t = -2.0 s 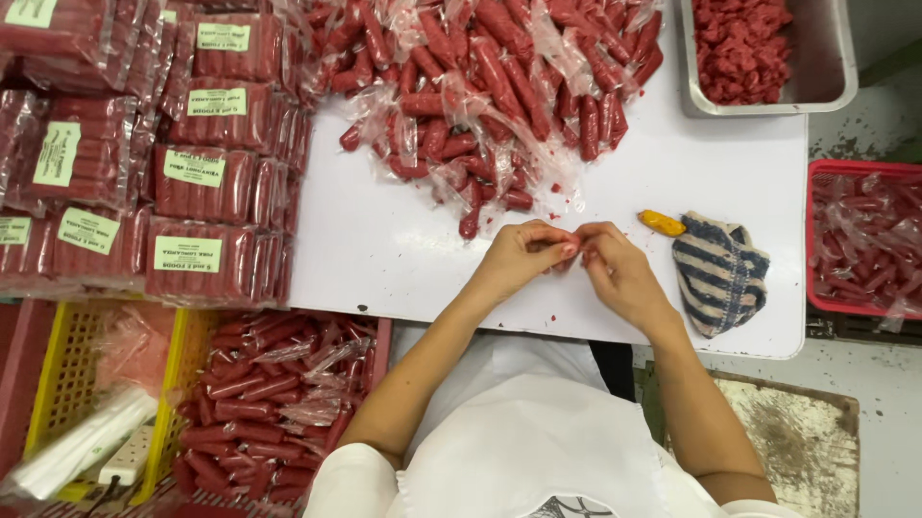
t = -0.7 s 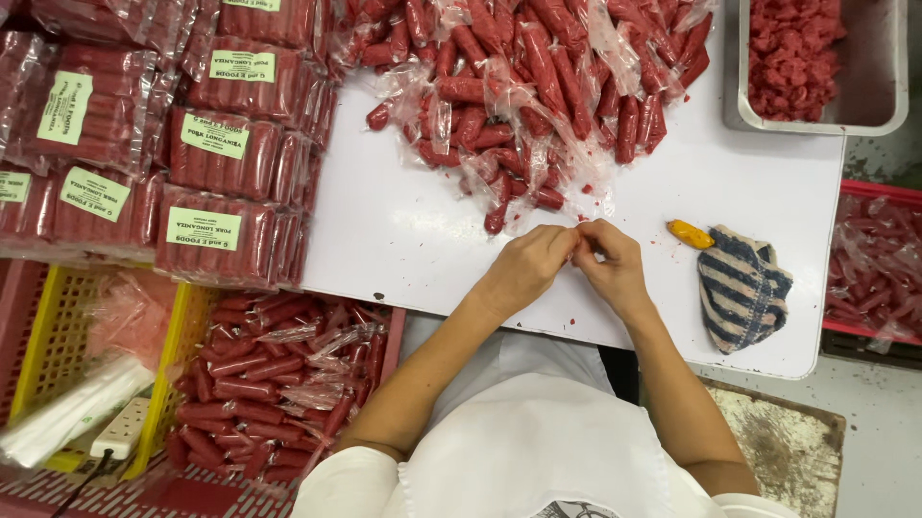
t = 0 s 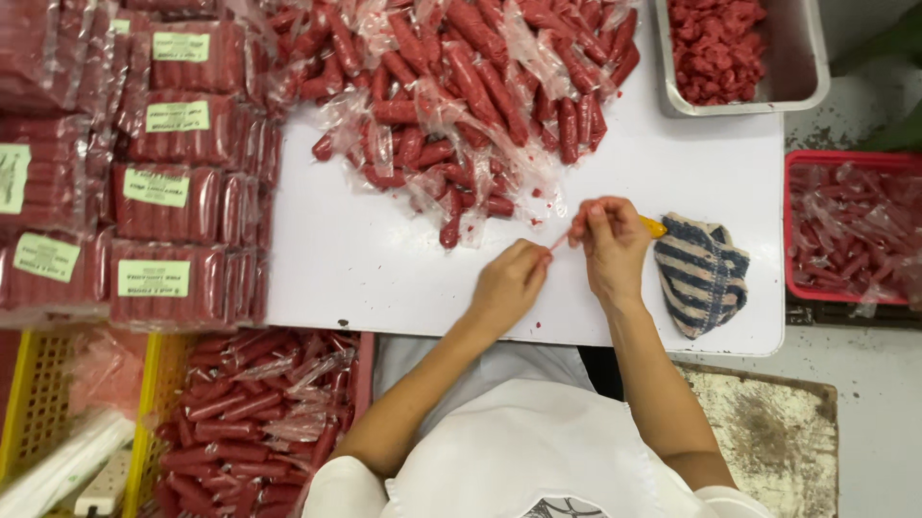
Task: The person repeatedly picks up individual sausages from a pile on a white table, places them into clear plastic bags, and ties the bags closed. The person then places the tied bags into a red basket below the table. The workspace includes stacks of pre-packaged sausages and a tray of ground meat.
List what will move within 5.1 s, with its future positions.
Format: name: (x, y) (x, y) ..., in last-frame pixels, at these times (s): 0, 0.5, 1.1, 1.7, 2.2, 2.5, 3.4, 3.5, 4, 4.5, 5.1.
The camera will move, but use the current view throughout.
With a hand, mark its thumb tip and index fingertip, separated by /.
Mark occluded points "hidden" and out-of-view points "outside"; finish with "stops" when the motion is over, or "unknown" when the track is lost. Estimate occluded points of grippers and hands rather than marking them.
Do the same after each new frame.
red sausage in clear wrapper: hidden (481, 207) (582, 252) (514, 258) (570, 240) (574, 204) (568, 199) (570, 187) (510, 251) (538, 271) (511, 272)
left hand: (548, 259)/(549, 257) (452, 246)/(459, 218) (602, 246)/(606, 221) (536, 244)/(544, 248) (589, 218)/(601, 218) (566, 199)/(574, 211) (589, 153)/(607, 168) (584, 188)/(586, 187) (517, 257)/(515, 245) (543, 263)/(540, 254) (515, 244)/(513, 247)
right hand: (594, 203)/(596, 204) (513, 209)/(513, 203) (638, 174)/(645, 188) (546, 213)/(538, 202) (617, 231)/(596, 192) (573, 204)/(589, 201) (704, 94)/(681, 52) (602, 177)/(578, 129) (528, 265)/(526, 262) (555, 257)/(554, 240) (529, 248)/(519, 237)

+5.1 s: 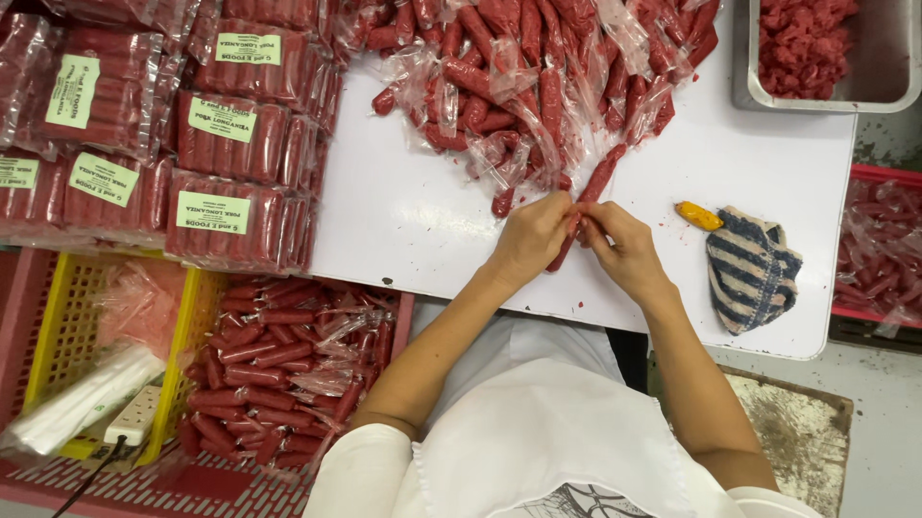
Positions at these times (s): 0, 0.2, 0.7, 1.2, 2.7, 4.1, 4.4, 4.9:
red sausage in clear wrapper: (563, 245) (603, 237) (640, 203) hidden hidden hidden hidden hidden
red sausage in clear wrapper: (601, 176) (601, 176) (601, 176) (601, 176) (640, 251) (595, 224) (591, 218) (584, 210)
left hand: (571, 216)/(570, 219) (599, 229)/(602, 233) (611, 230)/(611, 233) (560, 220)/(557, 201) (662, 229)/(650, 243) (607, 220)/(603, 229) (557, 224)/(574, 211) (584, 227)/(579, 210)
right hand: (584, 222)/(576, 210) (605, 222)/(603, 220) (655, 176)/(657, 176) (652, 144)/(646, 143) (701, 224)/(711, 233) (756, 99)/(762, 79) (613, 226)/(599, 225) (603, 232)/(598, 227)

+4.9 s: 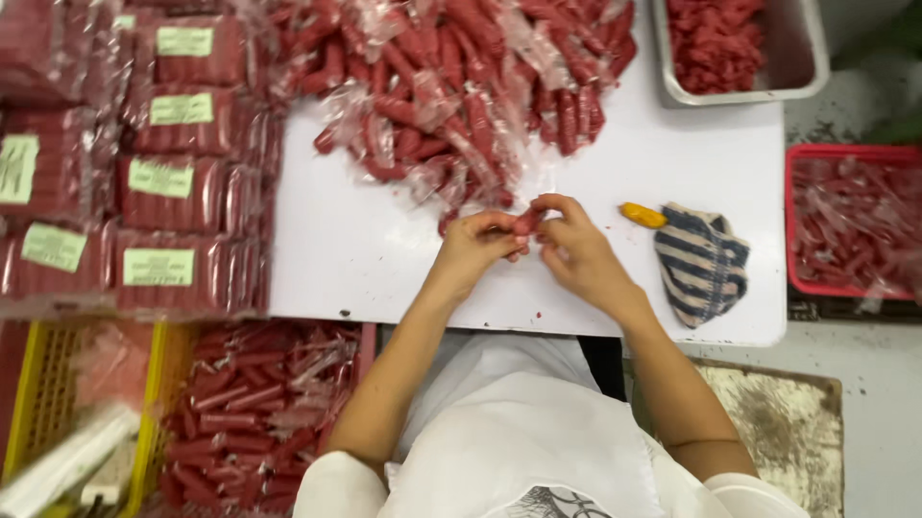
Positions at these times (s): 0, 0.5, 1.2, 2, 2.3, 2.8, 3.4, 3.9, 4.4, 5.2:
red sausage in clear wrapper: (524, 226) (521, 247) (556, 234) (557, 208) (564, 27) hidden hidden hidden hidden hidden
red sausage in clear wrapper: hidden hidden hidden hidden hidden (512, 176) (525, 205) (555, 218) (607, 198) (604, 162)
left hand: (526, 242)/(520, 226) (525, 227)/(518, 224) (565, 222)/(573, 227) (534, 244)/(546, 242) (337, 312)/(317, 314) (500, 188)/(532, 161) (539, 170)/(547, 177) (570, 194)/(586, 197) (648, 155)/(629, 167) (616, 157)/(618, 159)
right hand: (543, 245)/(537, 241) (531, 230)/(530, 207) (566, 225)/(563, 214) (570, 194)/(568, 197) (551, 37)/(565, 16) (530, 191)/(530, 189) (569, 123)/(577, 130) (620, 211)/(591, 169) (646, 164)/(662, 166) (703, 98)/(684, 58)

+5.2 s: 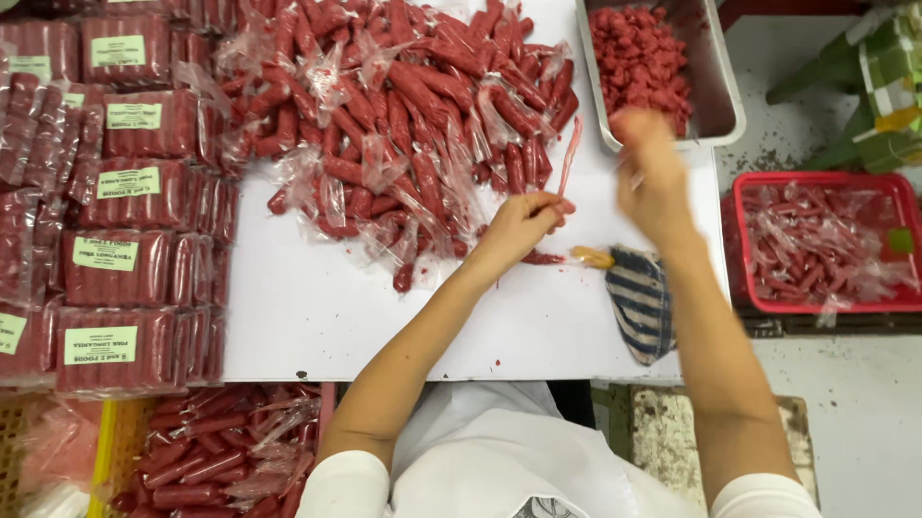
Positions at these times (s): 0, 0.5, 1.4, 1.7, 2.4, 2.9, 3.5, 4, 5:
red sausage in clear wrapper: (553, 213) (500, 263) (480, 307) (466, 304) (566, 276) hidden hidden hidden hidden
red sausage in clear wrapper: (539, 258) (539, 258) (539, 258) (539, 258) (539, 258) (477, 270) (488, 316) (491, 274) (497, 286)
left hand: (563, 208)/(567, 209) (489, 301)/(488, 289) (470, 296)/(468, 300) (453, 299)/(457, 305) (508, 311)/(514, 309) (466, 309)/(454, 265) (504, 277)/(523, 299) (488, 267)/(494, 278) (488, 278)/(485, 275)
right hand: (635, 154)/(612, 122) (504, 312)/(498, 307) (487, 298)/(478, 292) (473, 298)/(463, 294) (574, 262)/(567, 269) (520, 279)/(508, 269) (562, 273)/(546, 240) (499, 278)/(511, 273) (518, 275)/(511, 264)

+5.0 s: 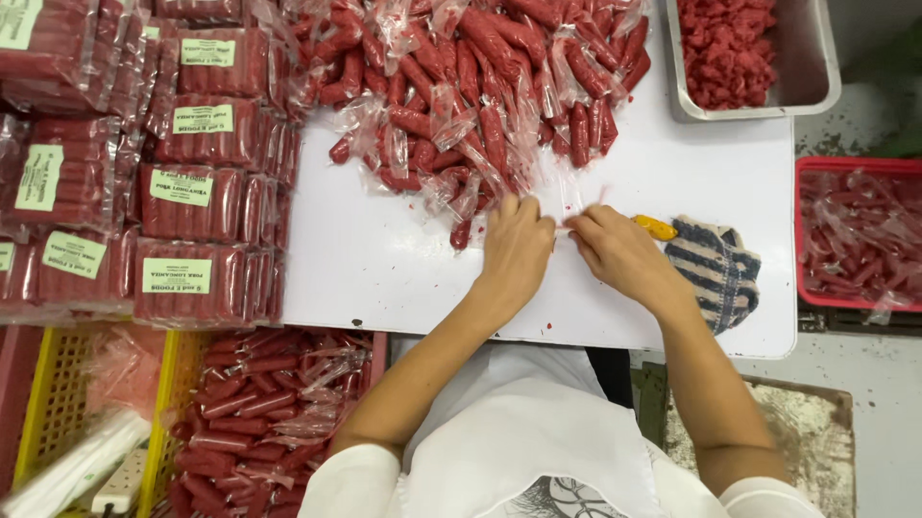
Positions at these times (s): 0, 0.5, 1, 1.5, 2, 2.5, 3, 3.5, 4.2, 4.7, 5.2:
red sausage in clear wrapper: (563, 244) (565, 250) (574, 252) (564, 262) (579, 261) (573, 138) hidden hidden hidden hidden hidden
red sausage in clear wrapper: hidden hidden hidden hidden hidden hidden (516, 159) (564, 269) (604, 207) (545, 233) (556, 230)
left hand: (547, 239)/(543, 236) (572, 262)/(569, 249) (568, 252)/(565, 247) (555, 250)/(555, 259) (582, 270)/(572, 276) (503, 281)/(507, 284) (501, 209)/(481, 159) (591, 238)/(591, 264) (603, 188)/(602, 200) (561, 196)/(546, 212) (558, 235)/(559, 234)
right hand: (578, 238)/(572, 226) (580, 268)/(580, 274) (575, 258)/(571, 249) (564, 257)/(561, 240) (588, 244)/(577, 255) (554, 132)/(552, 130) (543, 186)/(545, 175) (606, 190)/(612, 200) (602, 207)/(620, 208) (635, 121)/(641, 125) (607, 223)/(590, 188)

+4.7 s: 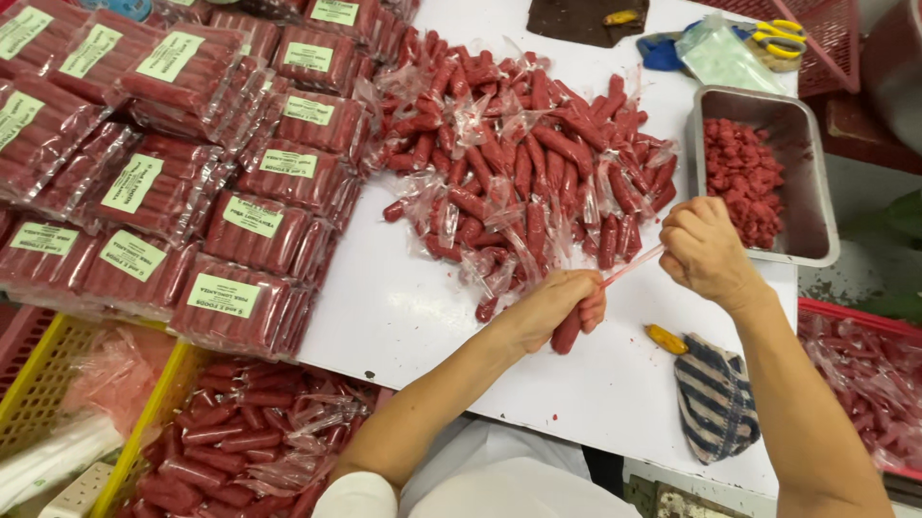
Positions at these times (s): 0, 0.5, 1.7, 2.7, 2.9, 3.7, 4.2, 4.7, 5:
red sausage in clear wrapper: (572, 321) (580, 320) (607, 334) (591, 344) (623, 345) hidden hidden hidden hidden
red sausage in clear wrapper: hidden hidden hidden hidden hidden (469, 307) (576, 345) (511, 300) (582, 402)
left hand: (596, 291)/(581, 303) (581, 325)/(581, 325) (598, 331)/(598, 329) (590, 361)/(585, 363) (605, 344)/(605, 341) (455, 322)/(451, 289) (588, 310)/(607, 333) (495, 308)/(496, 309) (560, 378)/(561, 362)
right hand: (667, 240)/(671, 243) (629, 324)/(619, 289) (608, 336)/(611, 316) (597, 334)/(592, 341) (625, 335)/(621, 338) (498, 283)/(480, 284) (670, 273)/(675, 252) (534, 324)/(521, 313) (569, 354)/(555, 359)

